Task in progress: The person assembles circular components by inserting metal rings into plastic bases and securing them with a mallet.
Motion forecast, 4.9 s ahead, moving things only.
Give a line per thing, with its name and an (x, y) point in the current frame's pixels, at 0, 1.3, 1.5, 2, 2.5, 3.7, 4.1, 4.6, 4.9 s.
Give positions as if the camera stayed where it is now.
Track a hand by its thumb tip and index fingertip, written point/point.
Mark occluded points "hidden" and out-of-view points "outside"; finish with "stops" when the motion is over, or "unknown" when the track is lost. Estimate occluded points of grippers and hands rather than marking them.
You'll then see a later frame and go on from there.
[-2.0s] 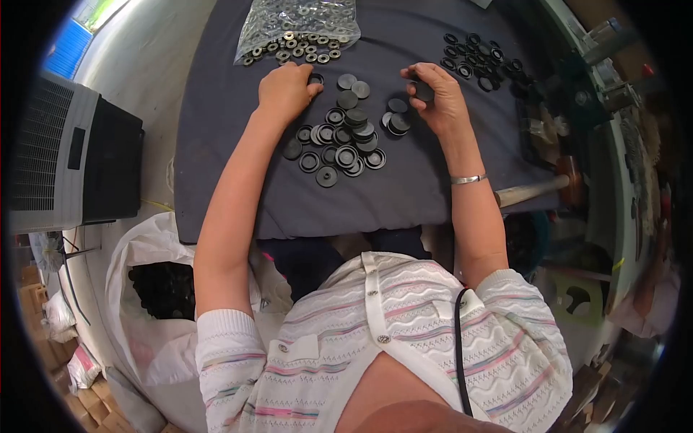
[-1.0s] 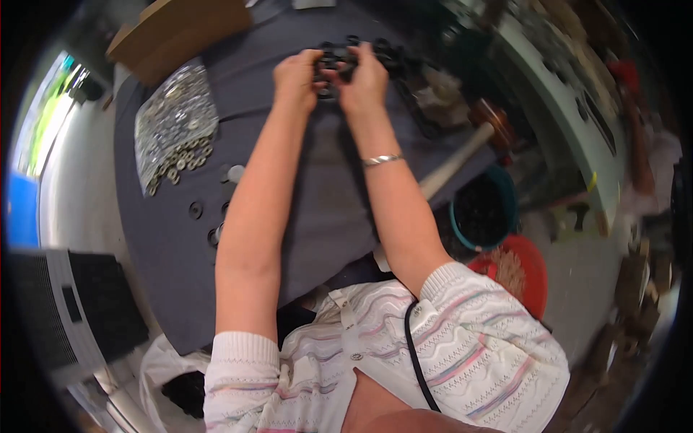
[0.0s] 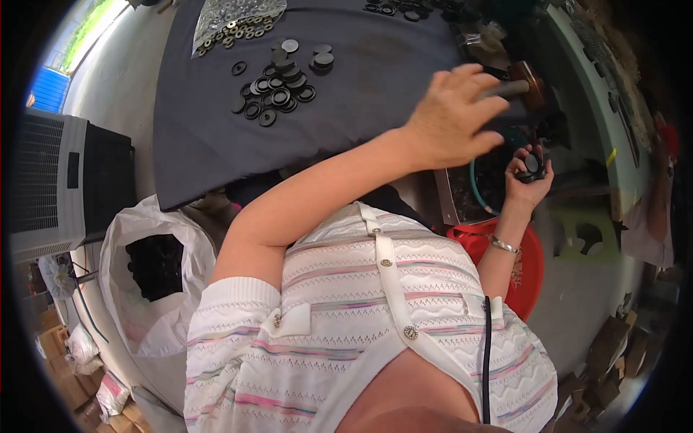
left hand: (493, 139)/(504, 105) (221, 75)/(216, 68) (234, 83)/(225, 75) (203, 91)/(201, 80) (230, 90)/(230, 80) (195, 86)/(197, 83) (205, 88)/(198, 82) (207, 112)/(209, 109) (239, 119)/(226, 116)
right hand: (549, 160)/(540, 145) (288, 60)/(288, 46) (295, 52)/(295, 43) (282, 44)/(274, 41) (245, 71)/(235, 70) (269, 79)/(264, 68) (260, 65)/(261, 54) (243, 99)/(247, 83) (252, 97)/(253, 84)

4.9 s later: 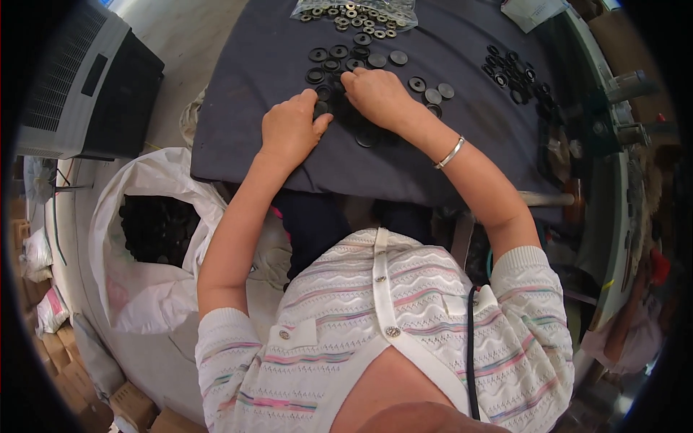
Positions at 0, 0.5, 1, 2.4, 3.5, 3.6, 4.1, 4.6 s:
stack of black plastic discs: hidden hidden hidden (256, 105) hidden hidden hidden (362, 42)
handful of black plastic discs: hidden hidden hidden hidden hidden hidden (412, 47) (421, 61)
left hand: (327, 114)/(313, 103) (286, 91)/(277, 95) (320, 108)/(311, 89) (250, 83)/(265, 79) (352, 58)/(349, 51) (355, 54)/(352, 48) (356, 52)/(353, 49) (363, 42)/(366, 32)
right hand: (347, 97)/(354, 84) (358, 91)/(364, 91) (350, 103)/(355, 88) (317, 85)/(314, 78) (377, 60)/(381, 69) (380, 59)/(385, 73) (410, 49)/(411, 49) (419, 49)/(414, 49)

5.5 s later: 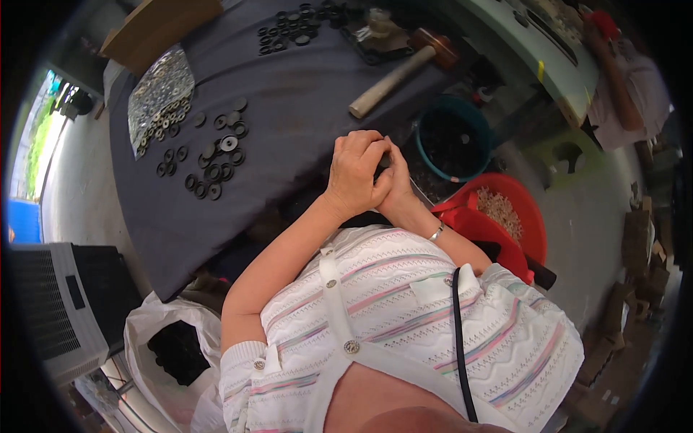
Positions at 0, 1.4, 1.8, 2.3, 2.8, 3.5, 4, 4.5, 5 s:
stack of black plastic discs: hidden hidden hidden (177, 216) (194, 190) (188, 192) (184, 192) (185, 186) (171, 209)
left hand: (386, 169)/(389, 145) (188, 205)/(184, 196) (203, 205)/(199, 200) (184, 211)/(179, 208) (200, 188)/(187, 189) (225, 191)/(213, 200) (190, 191)/(182, 189) (189, 188)/(178, 182) (158, 202)/(168, 186)
right hand: (386, 145)/(369, 145) (212, 154)/(202, 147) (206, 144)/(202, 142) (200, 137)/(195, 142) (205, 163)/(201, 151) (193, 187)/(186, 176) (221, 178)/(212, 168) (202, 138)/(197, 141) (247, 164)/(240, 149)

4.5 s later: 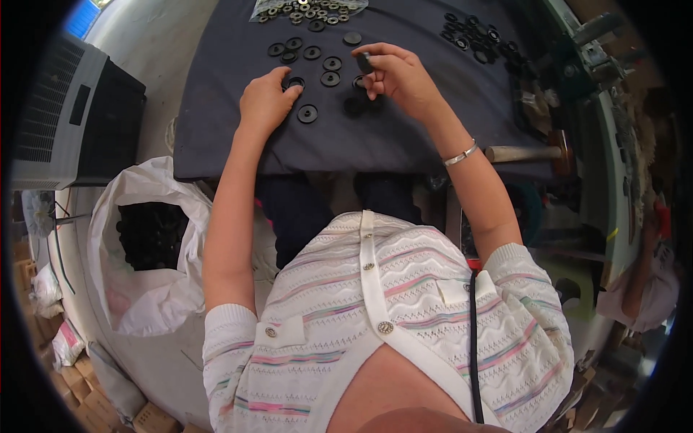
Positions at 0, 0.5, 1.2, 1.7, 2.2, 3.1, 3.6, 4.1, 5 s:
stack of black plastic discs: (292, 82) (271, 93) (353, 105) (345, 109) (336, 113) (347, 118) stops
left hand: (297, 87)/(287, 73) (262, 75)/(286, 69) (358, 112)/(352, 95) (358, 119)/(345, 106) (339, 92)/(349, 87) (363, 117)/(366, 107) stops
right hand: (369, 60)/(356, 57) (372, 114)/(375, 96) (375, 75)/(375, 71) (354, 90)/(365, 81) (412, 67)/(414, 66) (388, 70)/(388, 63) (403, 85)/(414, 93) (403, 57)/(405, 48) (355, 45)/(359, 38)

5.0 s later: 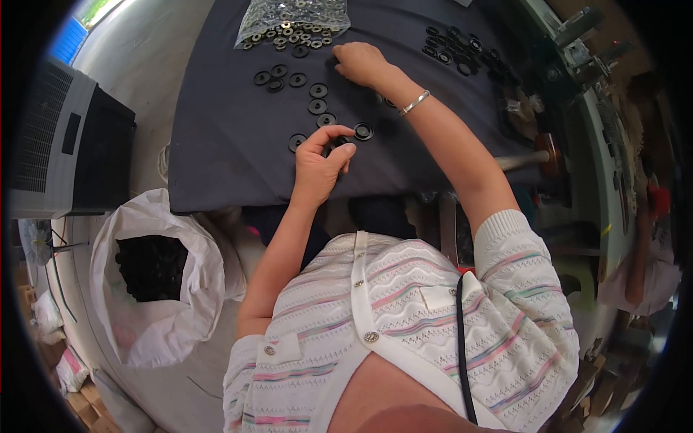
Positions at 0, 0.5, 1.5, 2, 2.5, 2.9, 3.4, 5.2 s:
stack of black plastic discs: (337, 146) (335, 147) (329, 149) (372, 133) (434, 177) (478, 213) hidden hidden
handful of black plastic discs: hidden hidden (417, 81) (392, 93) (451, 129) (488, 239) hidden hidden
left hand: (351, 145)/(352, 133) (353, 147)/(354, 135) (343, 141)/(344, 132) (386, 137)/(379, 120) (391, 128)/(380, 120) (491, 202)/(488, 207) (528, 194)/(503, 181) (272, 110)/(275, 97)
right hand: (338, 67)/(341, 60) (346, 68)/(353, 73) (410, 56)/(403, 60) (388, 98)/(398, 89) (447, 127)/(447, 120) (494, 229)/(494, 225) (533, 234)/(520, 228) (327, 75)/(318, 67)

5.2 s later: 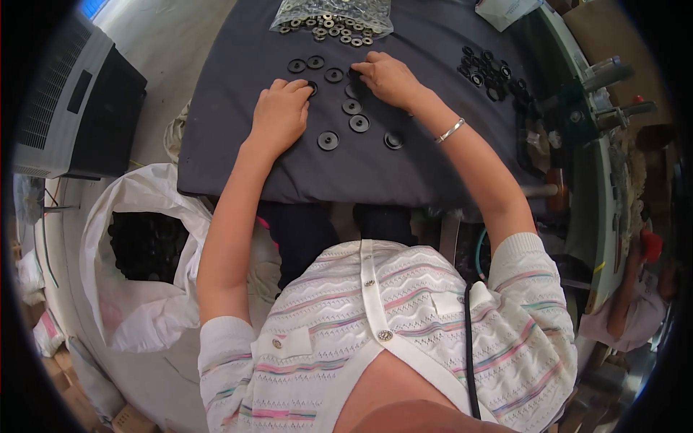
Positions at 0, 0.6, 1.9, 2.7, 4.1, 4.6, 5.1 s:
handful of black plastic bases: hidden hidden hidden hidden hidden (144, 247) (274, 126)
left hand: (303, 101)/(307, 88) (294, 112)/(291, 111) (259, 105)/(259, 97) (309, 171)/(311, 154) (184, 228)/(167, 213) (138, 241)/(132, 233) (274, 132)/(271, 112)
right hand: (362, 75)/(354, 65) (313, 83)/(305, 57) (380, 149)/(379, 124) (389, 144)/(390, 128) (444, 77)/(446, 61) (331, 141)/(322, 121) (350, 140)/(344, 129)

